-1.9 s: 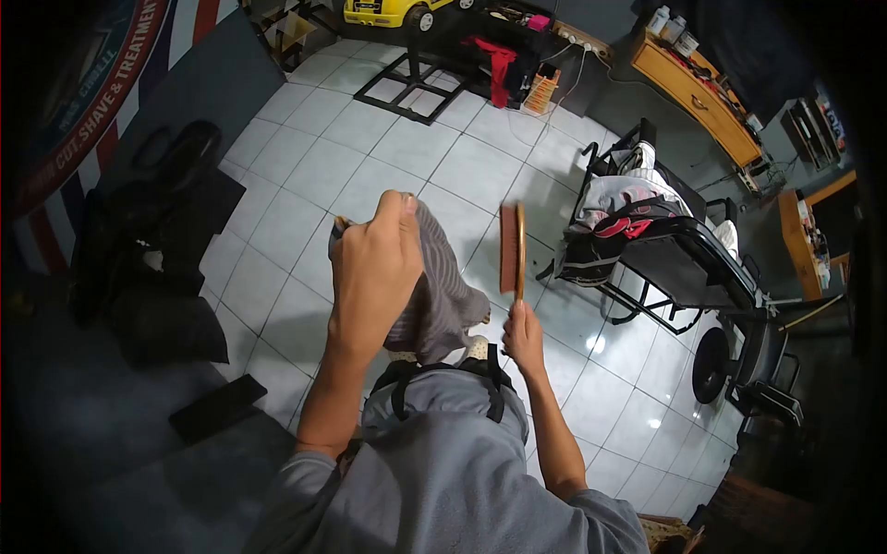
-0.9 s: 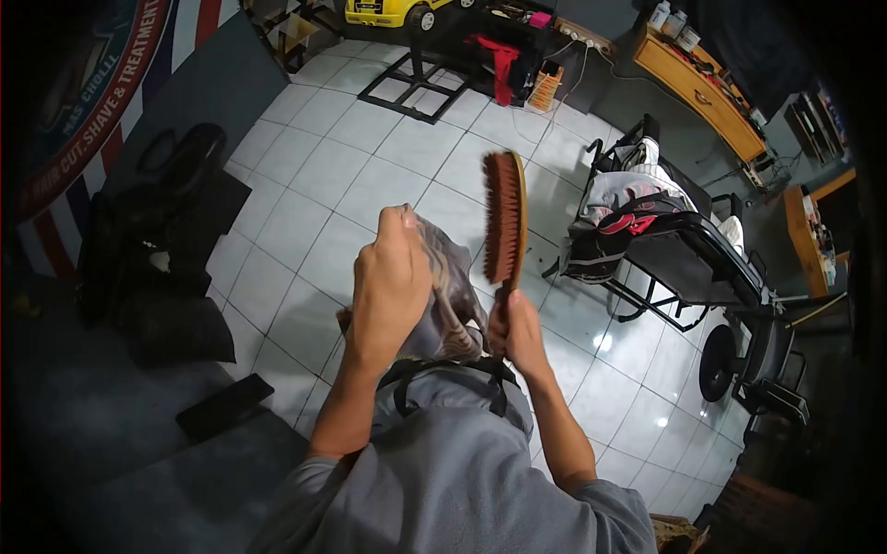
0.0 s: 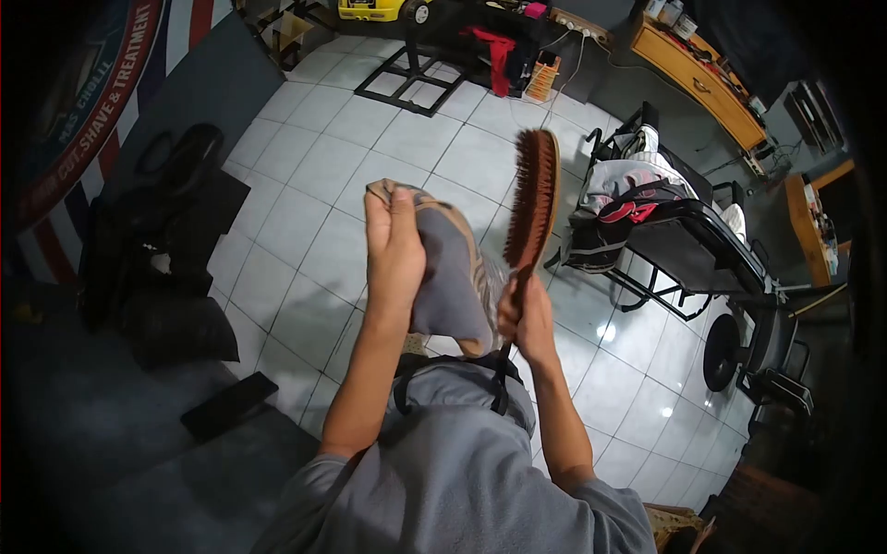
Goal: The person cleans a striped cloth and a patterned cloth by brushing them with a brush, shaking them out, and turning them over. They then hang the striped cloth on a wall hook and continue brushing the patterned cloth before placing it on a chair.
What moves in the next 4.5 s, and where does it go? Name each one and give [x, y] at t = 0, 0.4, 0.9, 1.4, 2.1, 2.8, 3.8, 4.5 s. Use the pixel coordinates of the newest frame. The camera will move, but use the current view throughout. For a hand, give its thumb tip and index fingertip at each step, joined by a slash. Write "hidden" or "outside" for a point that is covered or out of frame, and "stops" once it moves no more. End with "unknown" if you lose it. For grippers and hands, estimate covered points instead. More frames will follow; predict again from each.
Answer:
black and gold striped cloth: [449, 274] [429, 257] [429, 247] [387, 252] [392, 239] [415, 297] [457, 280] [456, 313]
wooden brush: [532, 208] [488, 334] [525, 224] [466, 327] [416, 226] [509, 231] [532, 238] [562, 279]
left hand: [396, 189]/[407, 196] [348, 168]/[366, 170] [354, 172]/[367, 173] [285, 184]/[302, 179] [300, 204]/[315, 198] [451, 270]/[455, 269] [440, 273]/[442, 266] [374, 296]/[368, 277]
right hand: [536, 275]/[510, 290] [493, 339]/[500, 343] [532, 283]/[514, 301] [488, 343]/[495, 346] [445, 301]/[442, 315] [498, 284]/[509, 293] [482, 290]/[494, 292] [551, 326]/[553, 313]

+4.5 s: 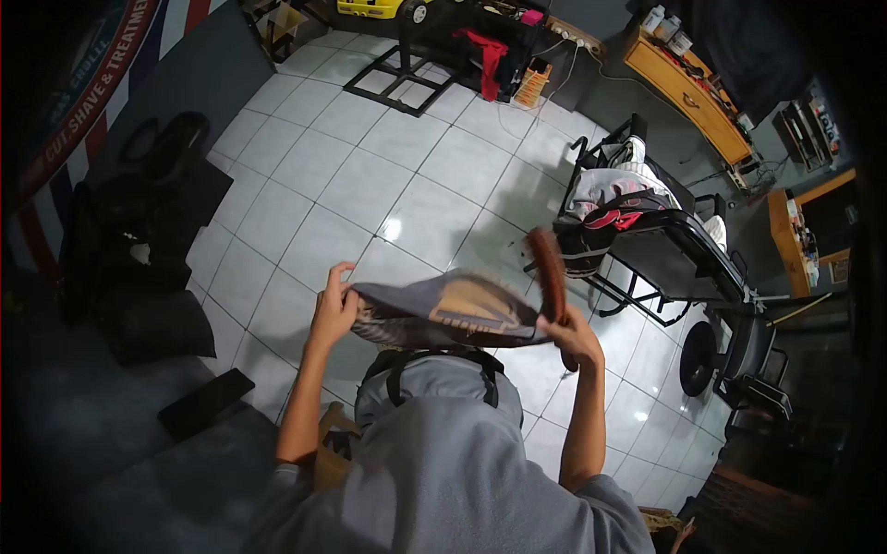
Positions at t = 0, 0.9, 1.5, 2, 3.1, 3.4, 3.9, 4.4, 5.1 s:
black and gold striped cloth: [446, 312] [453, 262] [436, 301] [418, 291] [471, 296] [467, 286] [458, 296] [500, 305] [438, 297]
wooden brush: [550, 281] [589, 298] [580, 259] [480, 343] [560, 258] [542, 284] [569, 262] [621, 241] [499, 285]
left hand: [364, 292]/[358, 273] [353, 295]/[356, 276] [343, 268]/[352, 245] [369, 367]/[362, 371] [428, 293]/[439, 290] [434, 290]/[439, 268] [436, 294]/[439, 264] [452, 307]/[467, 292] [412, 257]/[443, 257]
right hand: [538, 326]/[540, 314] [570, 300]/[576, 290] [560, 294]/[570, 273] [507, 369]/[508, 363] [519, 314]/[532, 283] [495, 334]/[523, 306] [505, 310]/[517, 307] [582, 276]/[589, 269] [478, 331]/[481, 311]

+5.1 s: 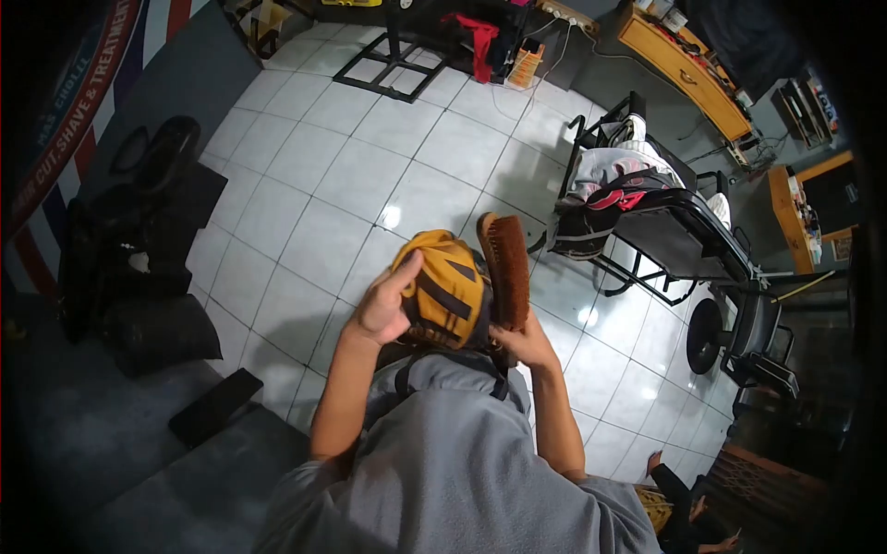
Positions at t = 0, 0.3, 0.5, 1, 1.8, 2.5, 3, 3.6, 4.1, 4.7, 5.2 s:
black and gold striped cloth: [443, 291] [453, 297] [455, 288] [467, 277] [432, 315] [441, 329] [440, 333] [444, 328] [447, 322] [447, 221] [430, 277]
wooden brush: [506, 274] [591, 257] [616, 256] [644, 258] [533, 328] [536, 334] [529, 342] [541, 336] [556, 314] [680, 196] [522, 326]
left hand: [415, 251]/[447, 249] [395, 271]/[391, 255] [396, 273]/[395, 236] [343, 239]/[354, 210] [356, 382]/[360, 379] [373, 389]/[370, 382] [370, 398]/[368, 389] [361, 381]/[363, 371] [362, 377]/[368, 365] [290, 194]/[294, 164] [375, 378]/[379, 356]
right hand: [487, 323]/[488, 301] [548, 281]/[552, 275] [571, 270]/[573, 264] [596, 259]/[608, 249] [528, 362]/[533, 349] [533, 372]/[535, 364] [532, 383]/[527, 369] [537, 380]/[535, 364] [556, 353]/[560, 341] [615, 216]/[631, 203] [541, 358]/[539, 349]

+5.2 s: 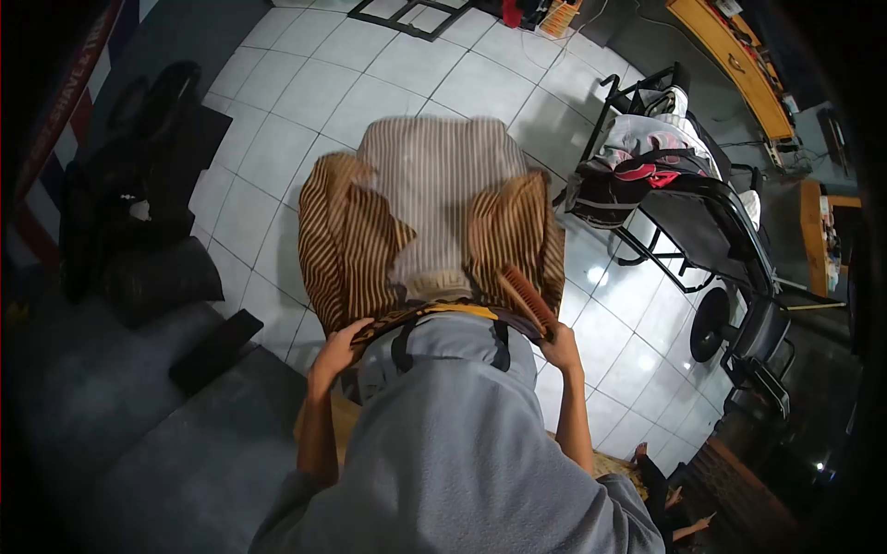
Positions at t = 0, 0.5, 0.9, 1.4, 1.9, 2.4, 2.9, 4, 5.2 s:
black and gold striped cloth: [432, 235] [464, 292] [401, 213] [192, 143] [168, 183] [126, 167] [89, 239] [37, 313] hidden
wooden brush: [528, 298] [607, 229] [553, 81] outside [192, 87] [126, 135] [76, 224] [39, 304] hidden
left hand: [366, 341]/[372, 318] [334, 297]/[338, 284] [267, 234]/[268, 237] [137, 202]/[146, 202] [166, 242]/[171, 238] [122, 207]/[135, 216] [102, 273]/[97, 267] [33, 332]/[31, 334] unknown
right hand: [543, 335]/[543, 324] [584, 272]/[587, 267] [541, 124]/[548, 114] [287, 27]/[293, 25] [214, 89]/[201, 99] [135, 128]/[137, 133] [84, 215]/[88, 225] [35, 297]/[33, 305] unknown

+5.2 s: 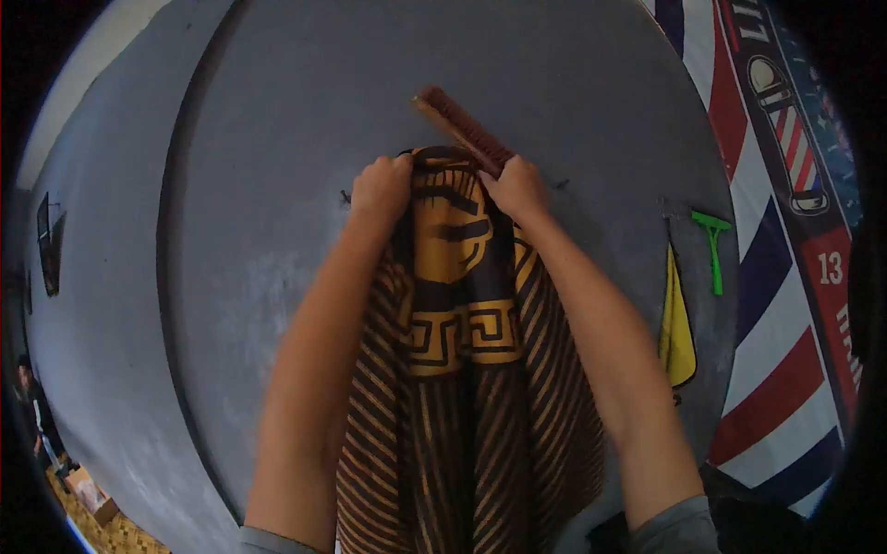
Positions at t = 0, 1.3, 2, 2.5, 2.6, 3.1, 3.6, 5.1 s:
black and gold striped cloth: [464, 353] [480, 472] [475, 467] [475, 467] [475, 467] [475, 467] hidden hidden
wooden brush: [464, 132] [435, 383] outside outside outside hidden hidden hidden
left hand: [401, 172]/[398, 174] [475, 447]/[446, 414] outside outside outside outside unknown
right hand: [483, 171]/[503, 172] [472, 426]/[475, 395] outside outside outside unknown

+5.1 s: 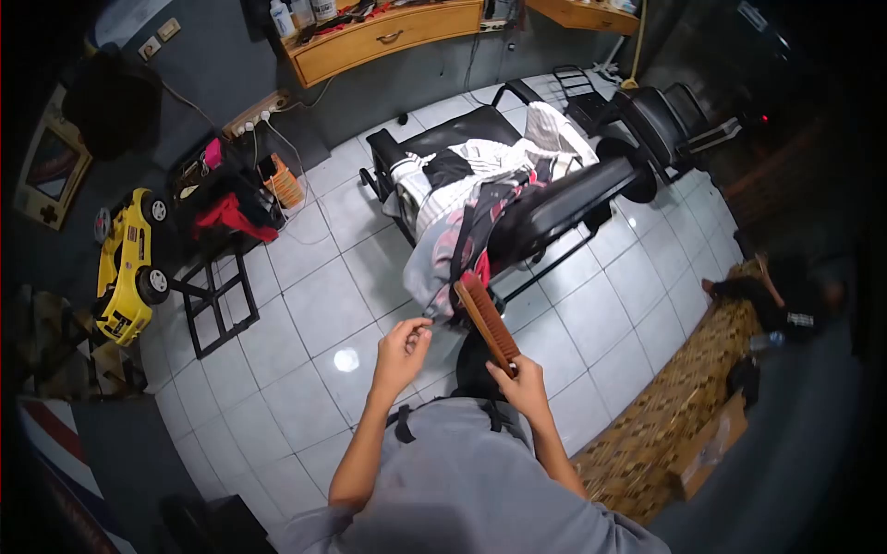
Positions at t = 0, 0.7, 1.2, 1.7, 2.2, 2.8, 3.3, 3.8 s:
wooden brush: [486, 323] [528, 147] [528, 143] [527, 152] [399, 382] [443, 469] [569, 510] [531, 544]
dark cloth with red and blue pattern: [462, 256] [481, 236] [486, 231] [488, 242] [443, 333] [457, 475] [524, 504] [526, 536]
left hand: [427, 334]/[427, 324] [477, 226]/[461, 212] [478, 215]/[471, 214] [497, 223]/[493, 225] [437, 439]/[442, 421] [432, 540]/[415, 521] [530, 534]/[541, 522] outside
right hand: [491, 366]/[500, 366] [543, 163]/[549, 180] [541, 159]/[552, 178] [536, 188]/[545, 188] [466, 399]/[448, 369] [471, 520]/[457, 502] outside/[559, 539] outside/[553, 546]

